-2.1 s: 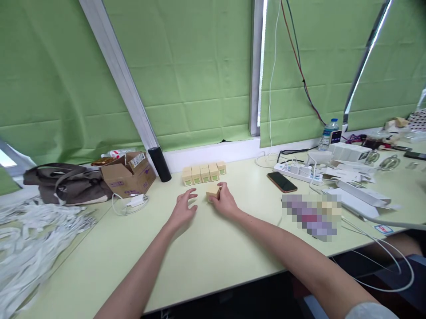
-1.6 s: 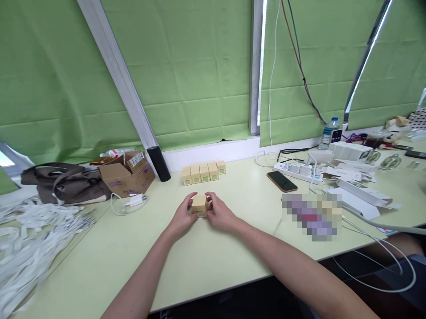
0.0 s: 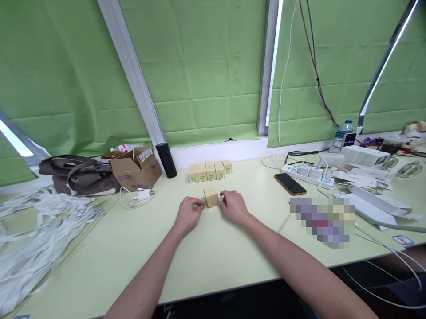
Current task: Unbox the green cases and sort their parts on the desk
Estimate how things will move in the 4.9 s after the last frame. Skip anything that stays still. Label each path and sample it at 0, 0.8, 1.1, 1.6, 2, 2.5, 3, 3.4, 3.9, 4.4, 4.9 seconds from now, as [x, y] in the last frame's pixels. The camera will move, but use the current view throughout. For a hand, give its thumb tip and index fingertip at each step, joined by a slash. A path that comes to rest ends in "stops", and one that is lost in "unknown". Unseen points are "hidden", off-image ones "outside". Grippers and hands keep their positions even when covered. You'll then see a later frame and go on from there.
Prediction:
left hand: [201, 205]/[204, 205] [203, 211]/[205, 196] [204, 212]/[205, 197] [203, 211]/[205, 199] [200, 208]/[204, 201] [204, 209]/[208, 202] [207, 207]/[207, 190] [203, 202]/[203, 189] [204, 206]/[211, 193] stops
right hand: [220, 202]/[220, 197] [219, 204]/[217, 208] [220, 204]/[218, 206] [222, 203]/[219, 203] [220, 204]/[221, 187] [217, 205]/[216, 188] [210, 207]/[216, 192] [213, 207]/[214, 190] [219, 205]/[216, 185] [220, 207]/[216, 191] [220, 206]/[217, 190]

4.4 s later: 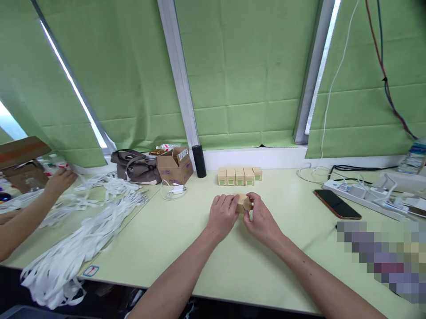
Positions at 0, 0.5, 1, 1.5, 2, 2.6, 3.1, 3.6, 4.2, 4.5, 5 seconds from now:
small tan carton with green label: [244, 204] [244, 203] [242, 203] [241, 203] [239, 201] [240, 202] [238, 198] [238, 198] [241, 199] [239, 194] [229, 192]
green plastic case base: hidden hidden hidden hidden hidden hidden [238, 199] [240, 199] [248, 198] [255, 195] [271, 192]
clear plastic case cover: hidden hidden hidden hidden hidden hidden hidden hidden hidden [249, 197] [268, 196]
left hand: [235, 208]/[240, 197] [234, 210]/[241, 197] [235, 209]/[239, 198] [235, 210]/[238, 197] [235, 209]/[235, 193] [234, 209]/[240, 197] [233, 207]/[234, 187] [232, 208]/[236, 188] [233, 206]/[243, 191] [230, 204]/[234, 186] [228, 193]/[224, 187]
right hand: [248, 212]/[245, 195] [248, 211]/[246, 195] [245, 209]/[247, 193] [253, 200]/[253, 192] [260, 191]/[263, 187] [261, 205]/[247, 199] [255, 203]/[245, 198] [247, 206]/[244, 198] [253, 196]/[253, 201] [260, 190]/[261, 194] [274, 187]/[275, 191]

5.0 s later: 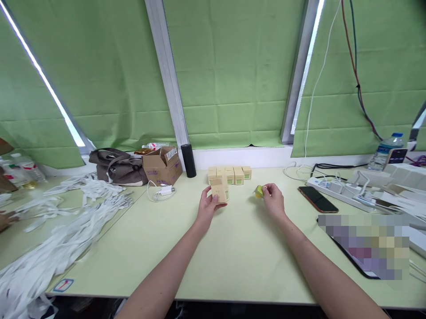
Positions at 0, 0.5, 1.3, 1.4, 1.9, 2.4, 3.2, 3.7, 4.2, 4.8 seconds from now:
small tan carton with green label: [219, 192] [219, 192] [228, 197] [230, 196] [230, 194] [229, 195] [225, 192] [230, 191] [230, 193] [233, 196]
left hand: [217, 193]/[214, 187] [217, 196]/[221, 191] [222, 197]/[225, 193] [224, 202]/[224, 190] [231, 207]/[227, 189] [230, 206]/[226, 188] [227, 212]/[226, 189] [226, 200]/[227, 192] [232, 205]/[227, 192] [228, 201]/[224, 199]
right hand: [262, 186]/[263, 190] [260, 192]/[256, 195] [235, 199]/[231, 197] [236, 197]/[233, 196] [236, 197]/[233, 198] [235, 199]/[233, 198] [230, 192]/[229, 196] [234, 191]/[233, 191] [234, 192]/[229, 194] [234, 196]/[233, 196]

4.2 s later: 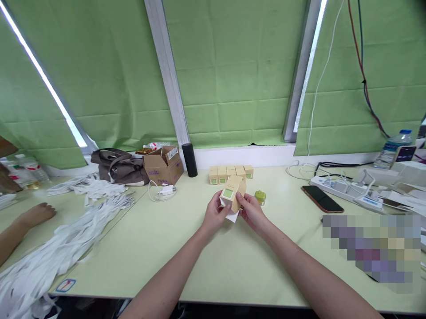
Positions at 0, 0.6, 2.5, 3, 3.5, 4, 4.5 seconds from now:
small tan carton with green label: [232, 194] [235, 196] hidden [200, 195] stops
green plastic case base: [260, 196] [260, 196] [260, 196] [260, 196] [260, 195] [241, 191] [238, 192]
clear plastic case cover: [261, 202] [261, 202] [261, 202] [261, 202] [259, 201] [236, 194] [238, 200]
right hand: [236, 193]/[231, 194] [236, 196]/[235, 196] [229, 215]/[226, 213] [235, 206]/[231, 204] [260, 204]/[262, 190] [237, 198]/[241, 189] [243, 193]/[235, 194]

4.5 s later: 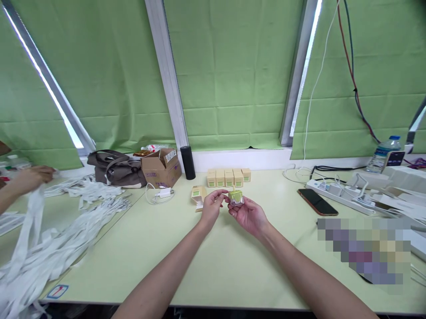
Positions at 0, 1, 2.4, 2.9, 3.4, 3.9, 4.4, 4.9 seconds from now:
green plastic case base: [235, 195] [228, 200] [225, 203] [226, 206] [212, 197] [213, 199] stops
clear plastic case cover: [235, 202] [234, 202] [229, 208] [228, 212] [232, 201] [235, 196] [248, 189] [269, 195]
left hand: [225, 196]/[228, 193] [228, 207]/[226, 196] [223, 199]/[223, 198] [224, 200]/[225, 200] [209, 190]/[209, 194] [210, 196]/[212, 197] stops
right hand: [240, 196]/[233, 196] [233, 209]/[235, 194] [227, 208]/[226, 201] [225, 214]/[226, 203] [231, 209]/[233, 196] [235, 203]/[239, 190] [252, 188]/[249, 194] [273, 200]/[272, 199]

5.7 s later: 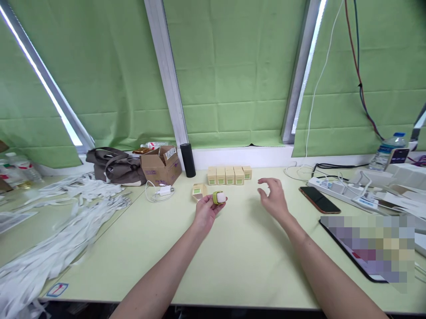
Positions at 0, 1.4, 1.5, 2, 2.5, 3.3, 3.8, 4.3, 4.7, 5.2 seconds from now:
green plastic case base: [216, 198] [232, 199] [231, 198] [231, 199] [229, 196] [231, 200] [231, 201] [231, 202] [233, 200] [238, 193]
small white round insert: [221, 198] [232, 198] [231, 198] [228, 199] [226, 199] [229, 203] [230, 203] [228, 201] [225, 200] [210, 189]
left hand: [217, 197]/[215, 197] [229, 203]/[225, 195] [229, 204]/[223, 189] [232, 206]/[227, 195] [226, 203]/[227, 195] [229, 206]/[234, 197] [228, 206]/[235, 198] [225, 205]/[231, 196] [225, 202]/[228, 195] [212, 190]/[210, 186]
right hand: [260, 190]/[257, 184] [231, 206]/[233, 192] [232, 206]/[233, 193] [232, 205]/[232, 192] [235, 200]/[232, 190] [233, 201]/[228, 196] [233, 201]/[226, 197] [232, 201]/[227, 194] [231, 205]/[228, 194] [238, 198]/[239, 188]

